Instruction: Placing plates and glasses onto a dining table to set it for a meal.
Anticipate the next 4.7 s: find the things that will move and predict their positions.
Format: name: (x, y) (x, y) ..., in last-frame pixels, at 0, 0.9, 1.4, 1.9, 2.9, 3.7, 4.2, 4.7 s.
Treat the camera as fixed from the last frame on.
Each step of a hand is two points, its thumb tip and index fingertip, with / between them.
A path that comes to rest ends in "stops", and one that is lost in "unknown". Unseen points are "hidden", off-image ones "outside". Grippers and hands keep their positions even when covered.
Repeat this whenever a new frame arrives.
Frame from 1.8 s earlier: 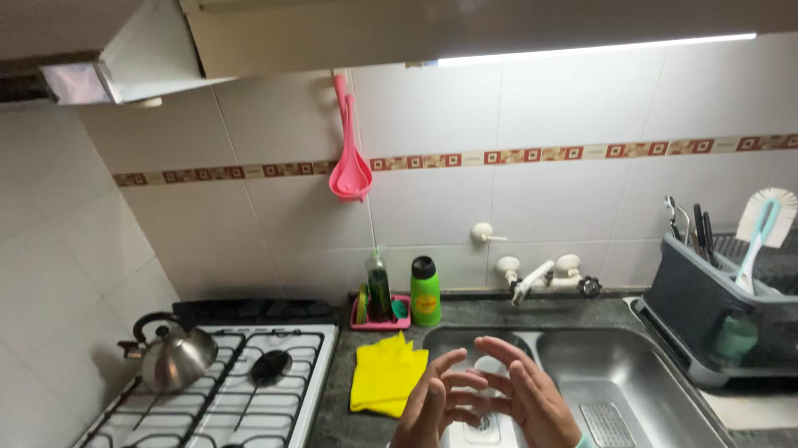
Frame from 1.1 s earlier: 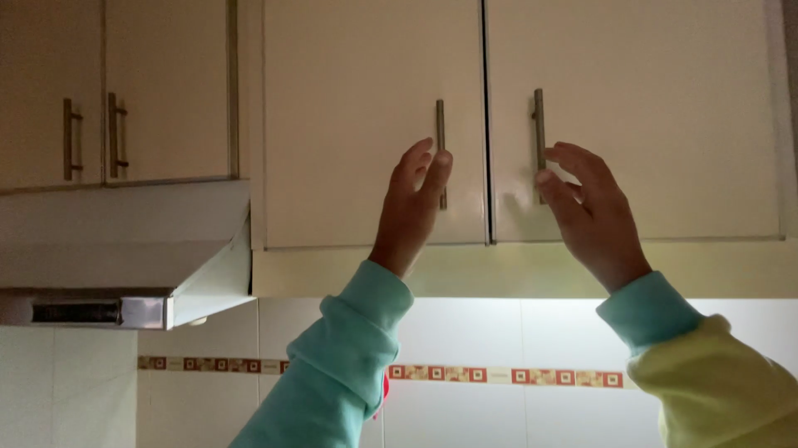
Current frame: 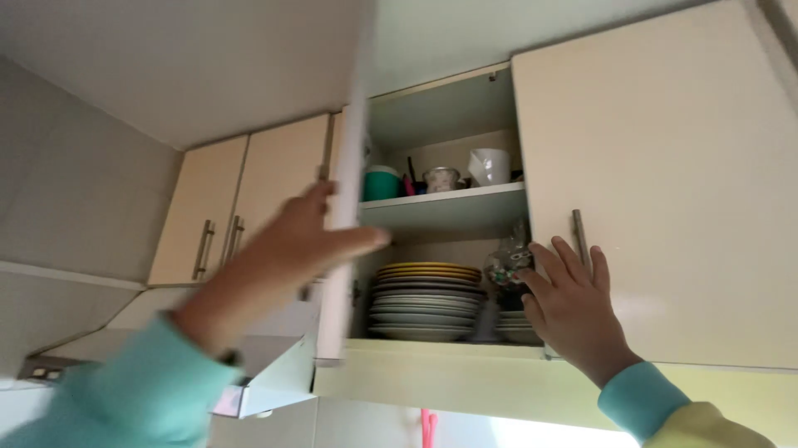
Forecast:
cream cabinet door: (348, 187) (273, 232) (273, 232) (273, 232) (273, 232) (273, 232) hidden hidden
yellow plate: (428, 265) (428, 265) (428, 265) (458, 273) (438, 262) outside hidden hidden
left hand: (380, 236)/(334, 186) (400, 330)/(390, 265) (459, 267)/(450, 243) (442, 260)/(445, 257) (415, 264)/(409, 247) outside unknown
right hand: (528, 298)/(525, 272) (473, 358)/(462, 328) (473, 358)/(479, 338) (471, 356)/(479, 337) (479, 351)/(479, 333) unknown

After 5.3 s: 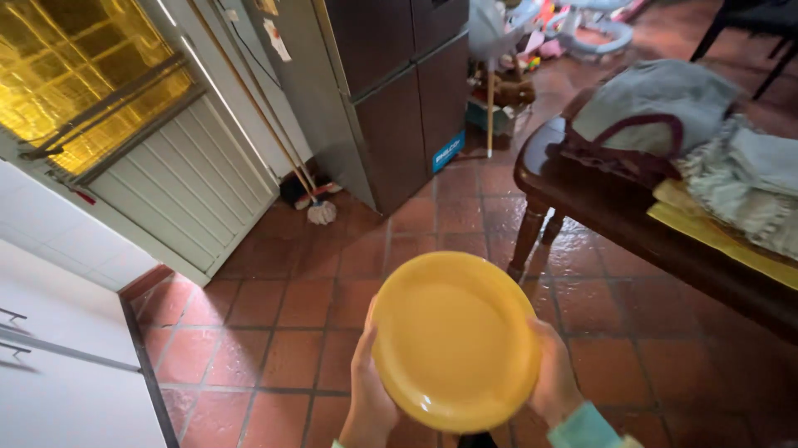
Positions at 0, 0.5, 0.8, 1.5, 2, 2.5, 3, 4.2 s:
yellow plate: (455, 341) (458, 189) (457, 132) (498, 61) (559, 31) (619, 11) outside outside
left hand: (368, 322)/(388, 293) (406, 158)/(411, 153) (415, 97)/(427, 95) (467, 31)/(484, 35) (533, 10)/(550, 14) outside outside outside
right hand: (539, 316)/(503, 310) (513, 172)/(492, 177) (505, 128)/(488, 133) (537, 60)/(524, 64) (600, 22)/(585, 26) (655, 14)/(644, 18) outside outside

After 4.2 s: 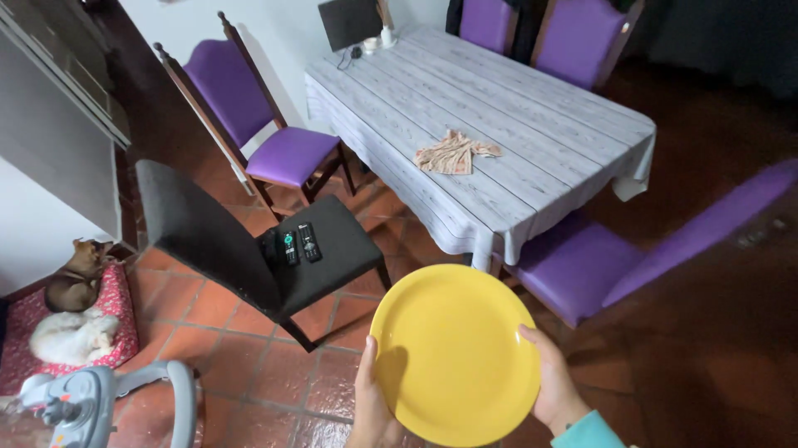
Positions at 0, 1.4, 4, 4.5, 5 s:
yellow plate: (455, 355) (400, 96) (358, 77) stops
left hand: (369, 342)/(406, 332) (363, 97)/(379, 100) (340, 82)/(341, 88) (339, 84)/(339, 90) (349, 84)/(344, 81)
right hand: (524, 331)/(497, 327) (437, 103)/(425, 110) unknown

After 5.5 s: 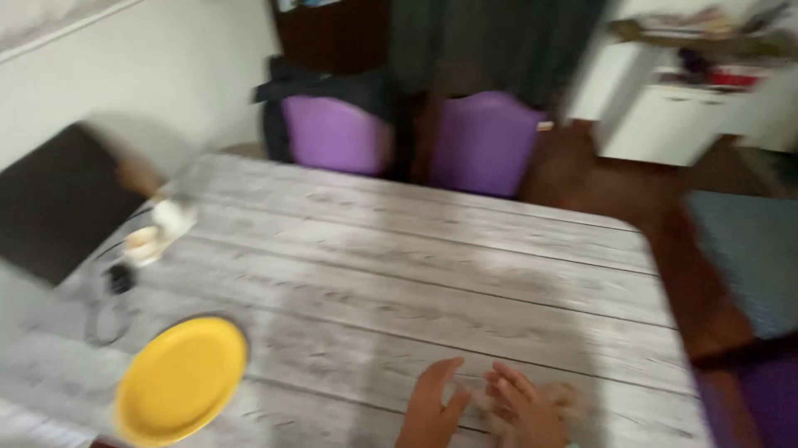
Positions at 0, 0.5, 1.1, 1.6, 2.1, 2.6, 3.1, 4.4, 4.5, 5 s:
left hand: (466, 392)/(457, 364) outside outside outside unknown
right hand: (507, 380)/(496, 369) outside outside unknown

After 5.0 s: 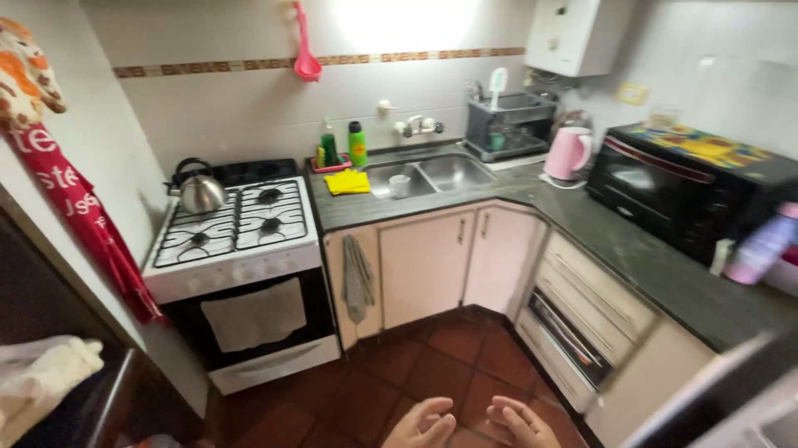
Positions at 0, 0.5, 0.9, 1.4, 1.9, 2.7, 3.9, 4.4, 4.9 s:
yellow plate: hidden hidden hidden hidden outside outside outside (366, 53) (357, 191)
left hand: (449, 419)/(445, 404) (413, 282)/(407, 281) (393, 201)/(389, 202) (379, 92)/(369, 85) outside outside outside (319, 63)/(332, 57) (339, 242)/(339, 236)
right hand: (508, 412)/(498, 402) (447, 290)/(440, 289) (425, 217)/(419, 218) (394, 89)/(387, 86) outside outside outside unknown

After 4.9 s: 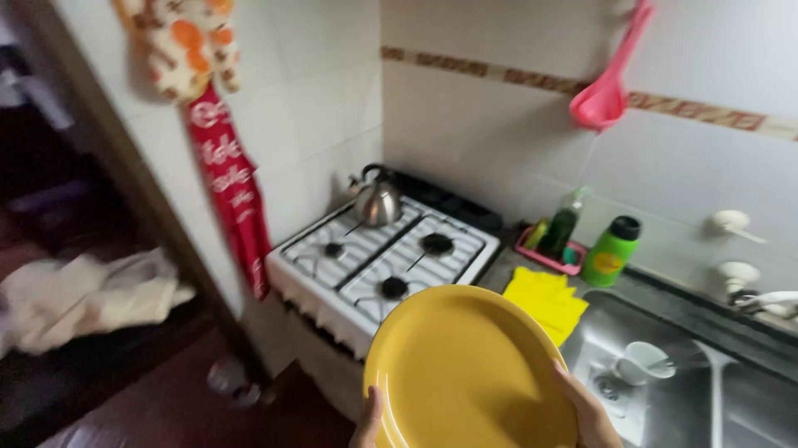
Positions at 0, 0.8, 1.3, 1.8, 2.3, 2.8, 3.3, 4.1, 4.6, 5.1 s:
yellow plate: (469, 378) outside hidden hidden hidden hidden outside outside outside outside
right hand: (564, 366)/(534, 357) outside outside unknown

